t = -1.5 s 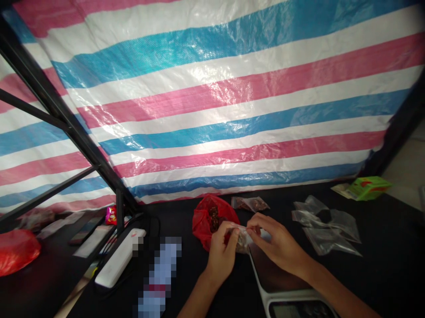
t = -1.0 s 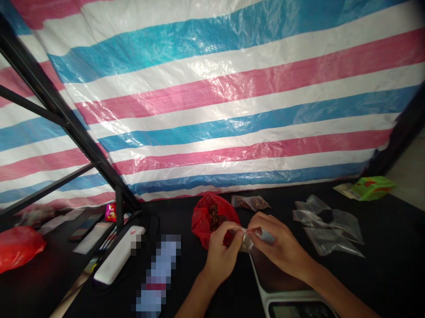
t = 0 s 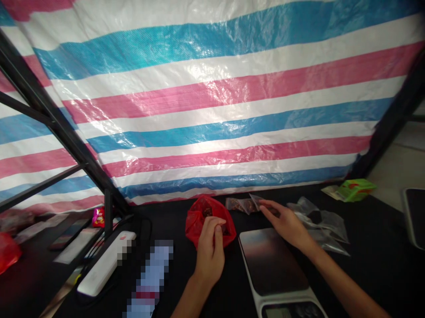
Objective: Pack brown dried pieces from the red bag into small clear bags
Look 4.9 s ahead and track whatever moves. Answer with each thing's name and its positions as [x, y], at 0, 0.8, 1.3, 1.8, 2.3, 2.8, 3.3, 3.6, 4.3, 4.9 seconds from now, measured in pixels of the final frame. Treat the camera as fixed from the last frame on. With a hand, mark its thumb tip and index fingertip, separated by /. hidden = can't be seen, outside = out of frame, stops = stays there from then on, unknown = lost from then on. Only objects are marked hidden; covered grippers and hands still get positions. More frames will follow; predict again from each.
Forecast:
small clear zip bag: [301, 212] [291, 211] [243, 253] [237, 261] [225, 262] [180, 231] [182, 220] [188, 217] [192, 216] [190, 214]
red plastic bag of dried pieces: [209, 220] [209, 220] [209, 220] [209, 220] [209, 220] [212, 227] [211, 225] [215, 227] stops
small clear scoop cup: [274, 211] [269, 226] [265, 239] [261, 242] [260, 242] [249, 244] [218, 225] [223, 216] [223, 217] [219, 222]
left hand: [217, 226]/[226, 225] [223, 230]/[232, 230] [249, 258]/[241, 228] [251, 258]/[245, 230] [248, 258]/[243, 233] [203, 213]/[203, 209] [197, 216]/[189, 211] [198, 222]/[195, 211] [205, 219]/[204, 209] [205, 216]/[205, 210]
right hand: [263, 205]/[260, 202] [283, 211]/[278, 205] [251, 243]/[255, 240] [246, 252]/[240, 240] [247, 245]/[241, 247] [237, 238]/[226, 234] [222, 228]/[215, 226] [226, 218]/[220, 216] [227, 219]/[220, 217] [224, 226]/[214, 219]

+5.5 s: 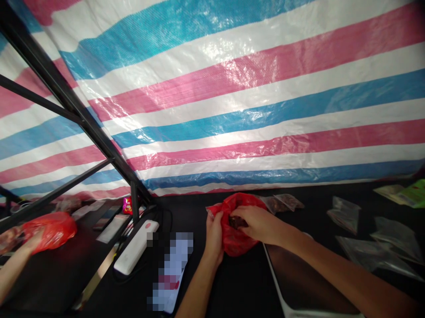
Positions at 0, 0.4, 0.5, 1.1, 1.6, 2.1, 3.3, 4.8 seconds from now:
small clear zip bag: [211, 215] [211, 214] [209, 214] [224, 215] [228, 216] [229, 217] [225, 221] [230, 257]
red plastic bag of dried pieces: [238, 225] [240, 227] [239, 228] [246, 239] stops
small clear scoop cup: [238, 221] [241, 212] [241, 207] [239, 207] [238, 207] [240, 209] [234, 218] [248, 234]
left hand: [224, 209]/[222, 205] [221, 212]/[212, 200] [219, 211]/[211, 200] [232, 239]/[221, 203] [223, 210]/[225, 198] [238, 222]/[228, 201] [242, 224]/[238, 203] [240, 256]/[226, 247]
right hand: [242, 227]/[231, 223] [244, 218]/[236, 213] [244, 214]/[236, 207] [245, 213]/[233, 203] [246, 214]/[230, 203] [247, 215]/[232, 207] [242, 217]/[231, 227] [260, 232]/[246, 234]

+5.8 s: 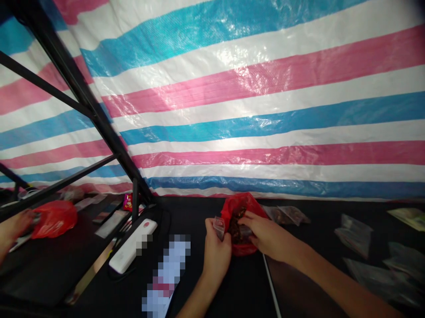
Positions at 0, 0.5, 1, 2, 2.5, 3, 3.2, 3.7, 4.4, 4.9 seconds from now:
small clear zip bag: [218, 227] [217, 228] [217, 227] [207, 223] [208, 223] [224, 232] [229, 237] [228, 234] [220, 233] [225, 236]
red plastic bag of dried pieces: [242, 223] [240, 224] [240, 224] [234, 221] stops
small clear scoop cup: [244, 231] [242, 229] [239, 229] [237, 226] [238, 226] [236, 228] [234, 233] [231, 230] [242, 232] [242, 232]
left hand: [226, 235]/[221, 227] [231, 234]/[222, 224] [232, 229]/[223, 225] [221, 220]/[214, 223] [221, 218]/[214, 220] [228, 231]/[230, 230] [237, 236]/[237, 230] [233, 234]/[232, 227] [225, 226]/[222, 231] [232, 245]/[229, 235]
right hand: [255, 239]/[237, 229] [251, 236]/[237, 230] [246, 235]/[235, 231] [246, 236]/[233, 226] [243, 234]/[232, 222] [242, 234]/[229, 226] [246, 236]/[223, 226] [236, 233]/[219, 222] [250, 232]/[237, 234] [247, 232]/[238, 233]

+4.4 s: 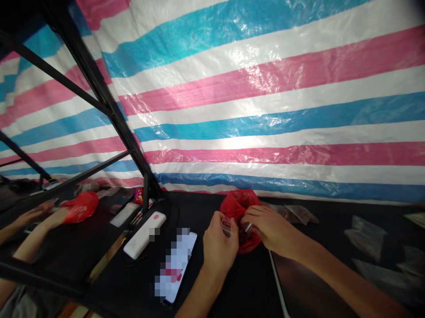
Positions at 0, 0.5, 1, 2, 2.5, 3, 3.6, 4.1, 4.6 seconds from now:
small clear zip bag: [226, 227] [232, 230] [212, 220] [214, 220] [222, 223] [224, 225] [224, 224] [230, 227] [224, 226]
red plastic bag of dried pieces: [242, 219] [241, 217] [243, 223] [244, 225] [248, 226] [247, 227] [248, 230] stops
small clear scoop cup: [248, 227] [248, 227] [252, 220] [254, 221] [252, 225] [252, 227] stops
left hand: [232, 221]/[229, 225] [239, 239]/[236, 229] [222, 220]/[214, 217] [221, 225]/[215, 217] [230, 228]/[224, 220] [230, 227]/[224, 220] [232, 227]/[227, 217] [236, 231]/[231, 215] [232, 227]/[227, 217]
right hand: [256, 227]/[244, 229] [254, 227]/[244, 228] [257, 220]/[249, 221] [265, 222]/[249, 220] [263, 225]/[249, 222] [264, 230]/[249, 226] [260, 231]/[242, 227] [261, 231]/[242, 226] [256, 232]/[243, 227]

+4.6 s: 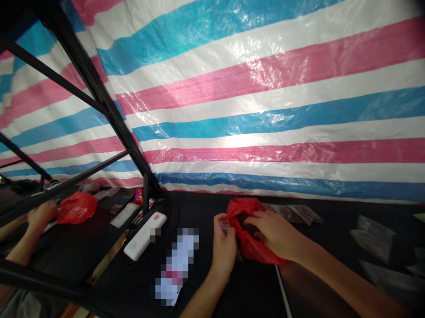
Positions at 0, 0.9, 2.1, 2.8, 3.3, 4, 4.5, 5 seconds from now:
small clear zip bag: [225, 227] hidden [235, 229] [234, 228] [233, 228] [225, 223] [228, 226] [225, 223]
red plastic bag of dried pieces: [250, 231] [249, 230] [255, 242] [255, 242] [255, 242] [251, 238] [256, 241] [255, 239]
small clear scoop cup: [253, 231] hidden [241, 226] [237, 225] [237, 225] [248, 226] [251, 228] [249, 225]
right hand: [259, 233]/[245, 228] [256, 234]/[242, 228] [249, 229]/[234, 226] [244, 225]/[227, 216] [245, 227]/[230, 222] [254, 226]/[246, 227] [257, 232]/[246, 226] [253, 232]/[245, 226]

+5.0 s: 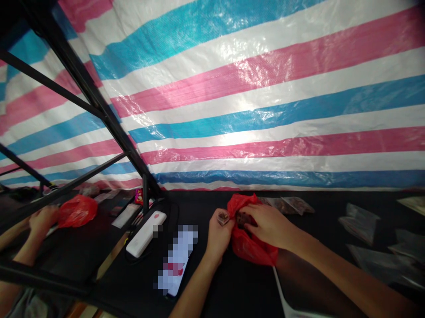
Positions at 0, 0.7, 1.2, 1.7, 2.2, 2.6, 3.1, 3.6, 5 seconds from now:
small clear zip bag: [222, 218] [227, 221] [228, 232] [225, 219] [233, 225] [231, 224] [230, 224] [226, 222] [226, 219]
red plastic bag of dried pieces: [250, 231] [253, 231] [253, 234] [255, 233] [257, 239] [257, 239] [257, 239] [254, 234] [253, 232]
small clear scoop cup: [245, 218] [251, 222] [246, 224] [248, 211] [239, 221] [239, 219] [240, 215] [253, 224] [244, 210]
left hand: [234, 222]/[229, 219] [237, 227]/[233, 223] [235, 225]/[231, 220] [234, 217]/[230, 217] [240, 227]/[239, 221] [240, 224]/[237, 221] [240, 222]/[237, 222] [233, 218]/[230, 225] [236, 219]/[232, 216]
right hand: [249, 224]/[242, 220] [256, 224]/[247, 217] [247, 229]/[238, 223] [252, 218]/[242, 211] [246, 224]/[230, 215] [245, 223]/[231, 213] [245, 220]/[233, 210] [261, 227]/[249, 222] [249, 216]/[241, 207]

